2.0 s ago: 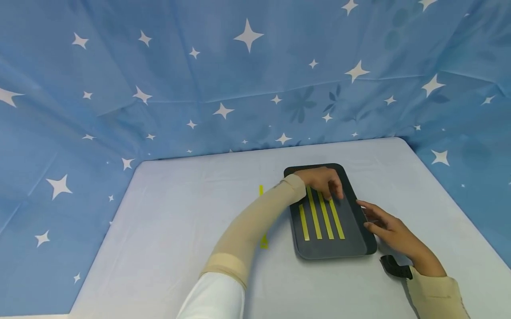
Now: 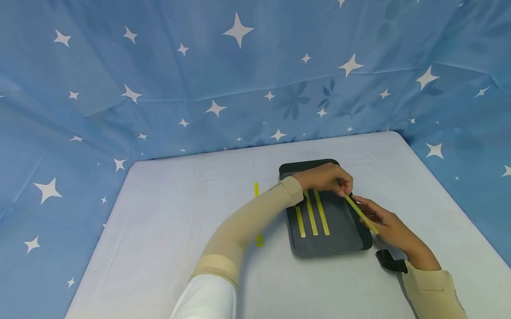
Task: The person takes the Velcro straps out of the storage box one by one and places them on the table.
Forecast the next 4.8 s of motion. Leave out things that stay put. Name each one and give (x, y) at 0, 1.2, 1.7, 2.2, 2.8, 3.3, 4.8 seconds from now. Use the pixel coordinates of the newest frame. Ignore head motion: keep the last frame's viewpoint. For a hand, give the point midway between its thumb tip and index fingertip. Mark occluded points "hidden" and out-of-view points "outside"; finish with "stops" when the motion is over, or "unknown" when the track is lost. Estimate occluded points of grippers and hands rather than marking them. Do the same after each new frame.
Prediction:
yellow Velcro strap: (353, 205) (335, 181) (305, 180) (279, 187) (252, 197) (241, 209) (242, 214)
left hand: (352, 196) (336, 190) (311, 183) (287, 186) (259, 195) (248, 205) (248, 213)

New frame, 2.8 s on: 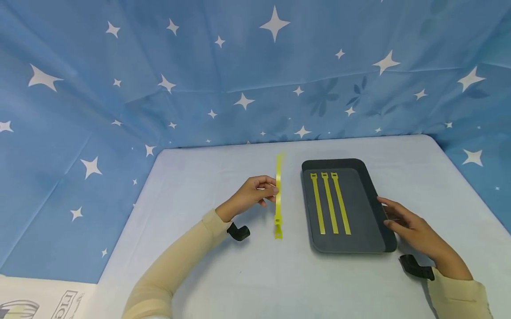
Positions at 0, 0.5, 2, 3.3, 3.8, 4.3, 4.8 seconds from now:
yellow Velcro strap: (279, 189) (266, 200) (267, 206) stops
left hand: (283, 189) (270, 199) (269, 206) (291, 196) (301, 195) (319, 196) (335, 196)

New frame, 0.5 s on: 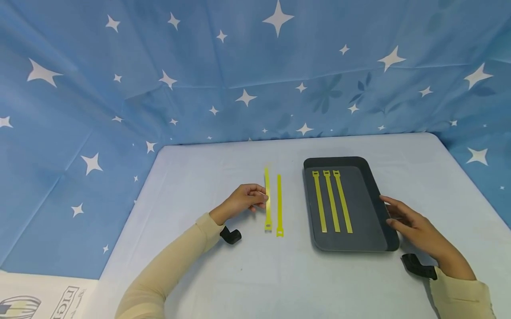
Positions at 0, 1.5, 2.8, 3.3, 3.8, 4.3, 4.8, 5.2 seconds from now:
left hand: (272, 197) (271, 204) (293, 194) (303, 193) (322, 195) (338, 195) (344, 193) (348, 196)

